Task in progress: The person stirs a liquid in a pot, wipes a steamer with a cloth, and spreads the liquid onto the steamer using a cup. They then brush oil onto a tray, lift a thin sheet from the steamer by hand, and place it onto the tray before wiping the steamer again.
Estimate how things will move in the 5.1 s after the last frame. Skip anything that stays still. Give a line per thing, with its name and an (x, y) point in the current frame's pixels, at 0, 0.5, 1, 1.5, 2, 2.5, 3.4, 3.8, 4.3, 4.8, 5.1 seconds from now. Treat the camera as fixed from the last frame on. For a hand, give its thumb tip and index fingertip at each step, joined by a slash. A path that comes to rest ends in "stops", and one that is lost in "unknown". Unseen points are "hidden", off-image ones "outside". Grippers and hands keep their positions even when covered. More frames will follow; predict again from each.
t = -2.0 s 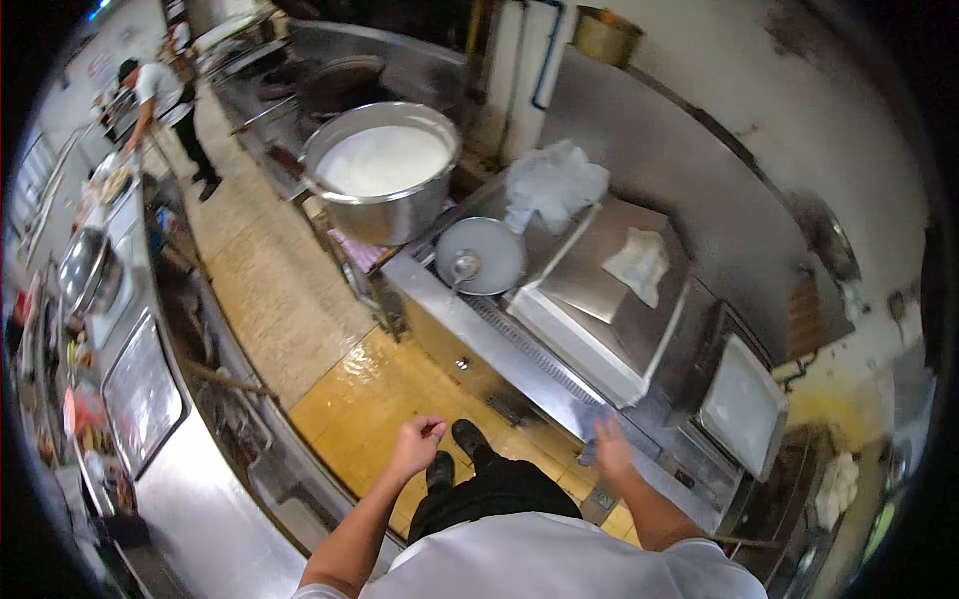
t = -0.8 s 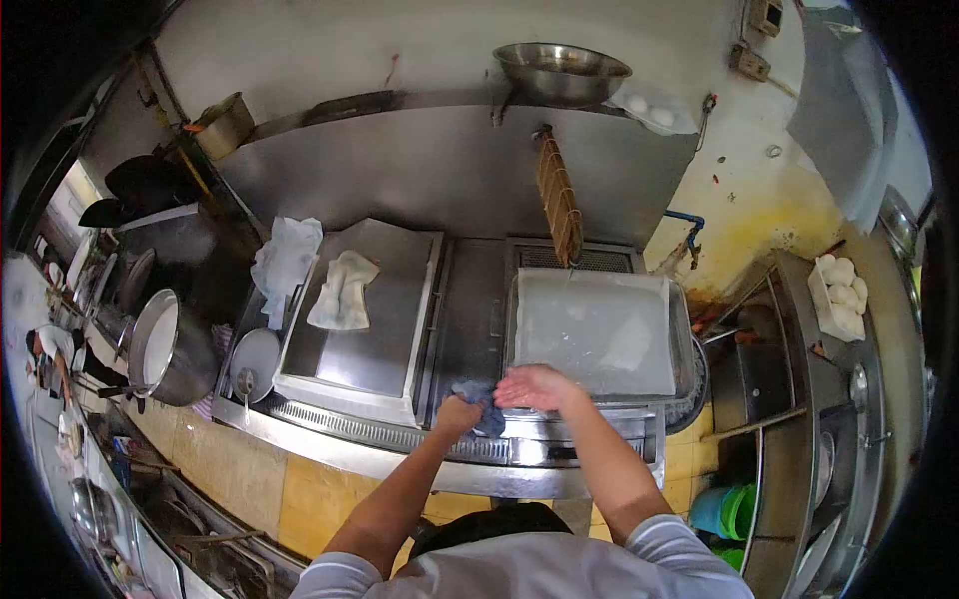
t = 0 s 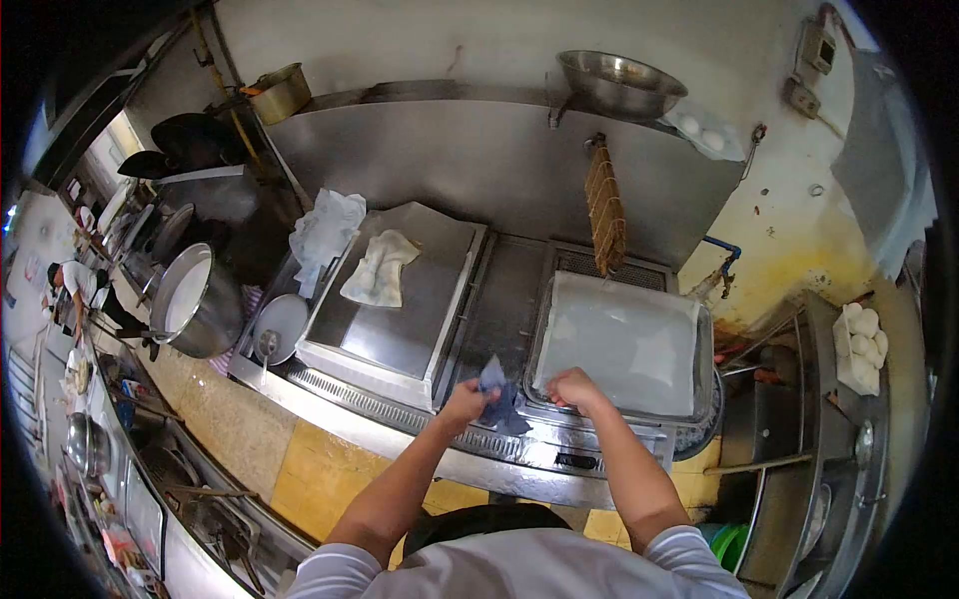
blue cloth: (501, 401) (511, 424) (504, 415) (511, 388) (483, 404) (434, 415) (394, 426) (364, 425) (324, 415) (318, 394) (330, 382)
left hand: (501, 392)/(498, 397) (517, 394)/(517, 400) (504, 403)/(495, 402) (494, 359)/(510, 369) (483, 399)/(496, 404) (369, 382)/(387, 386) (354, 437)/(348, 431) (299, 391)/(301, 393) (283, 384)/(283, 383) (239, 346)/(243, 347) (247, 324)/(254, 328)
right hand: (549, 385)/(548, 390) (521, 378)/(518, 388) (570, 378)/(568, 387) (506, 422)/(504, 409) (457, 400)/(474, 415) (458, 439)/(472, 425) (389, 455)/(394, 451) (414, 470)/(433, 457) (354, 423)/(357, 411) (319, 432)/(337, 433) (374, 420)/(376, 417)

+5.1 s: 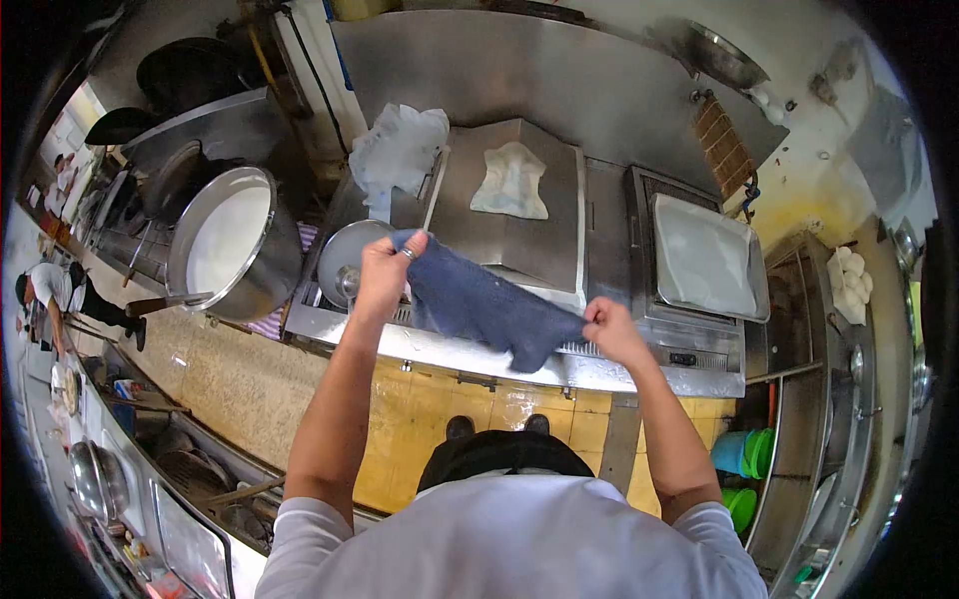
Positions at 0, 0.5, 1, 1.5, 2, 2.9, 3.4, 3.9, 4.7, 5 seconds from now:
blue cloth: (487, 307) (484, 372) (490, 358) (469, 347) stops
metal ladle with wooden handle: (177, 299) (177, 299) (177, 299) (177, 299) (177, 299) (180, 291) (250, 213) (255, 253) (265, 221) (260, 255)
left hand: (423, 237)/(429, 242) (408, 393)/(400, 390) (413, 331)/(407, 325) (449, 399)/(448, 358) (451, 394)/(436, 374) (177, 340)/(179, 333) (193, 298)/(195, 297) stops
right hand: (585, 332)/(586, 328) (571, 408)/(566, 406) (576, 360)/(578, 344) (553, 409)/(547, 372) (513, 384)/(516, 375) (124, 285)/(119, 286) (215, 207)/(222, 197) (221, 245)/(228, 230) (224, 224)/(236, 212) (241, 261)/(240, 248)

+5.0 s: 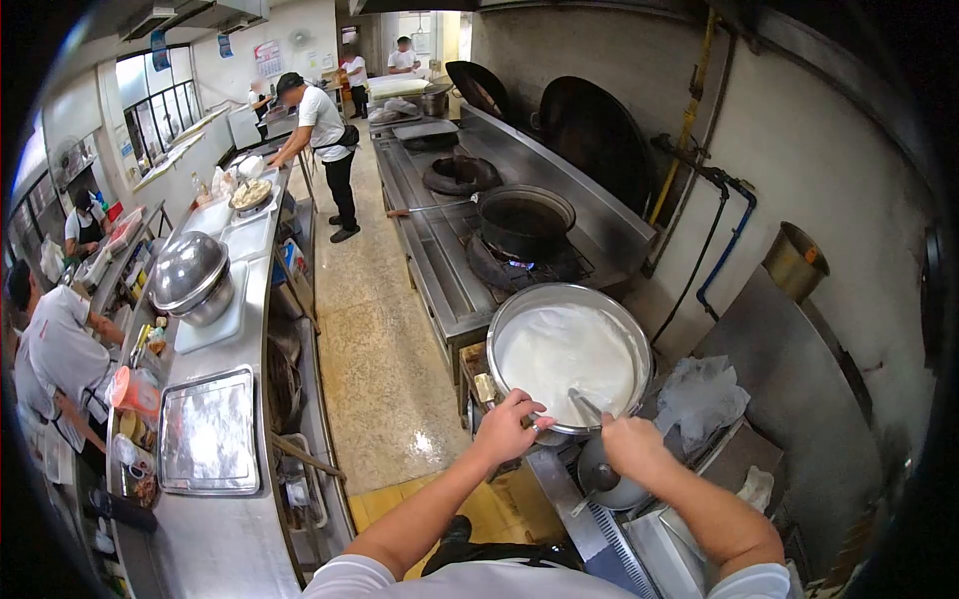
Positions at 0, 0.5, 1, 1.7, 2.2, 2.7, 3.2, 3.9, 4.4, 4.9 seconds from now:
metal ladle with wooden handle: (590, 410) (639, 404) (605, 399) (597, 412) (634, 404) (610, 399) (597, 416) (616, 416) (628, 403) (600, 403)
right hand: (615, 441)/(617, 423) (660, 414)/(669, 415) (629, 431)/(632, 417) (617, 431)/(627, 431) (652, 418)/(661, 415) (629, 433)/(631, 417) (620, 441)/(623, 431) (639, 424)/(650, 429) (654, 424)/(656, 419) (618, 433)/(624, 414)

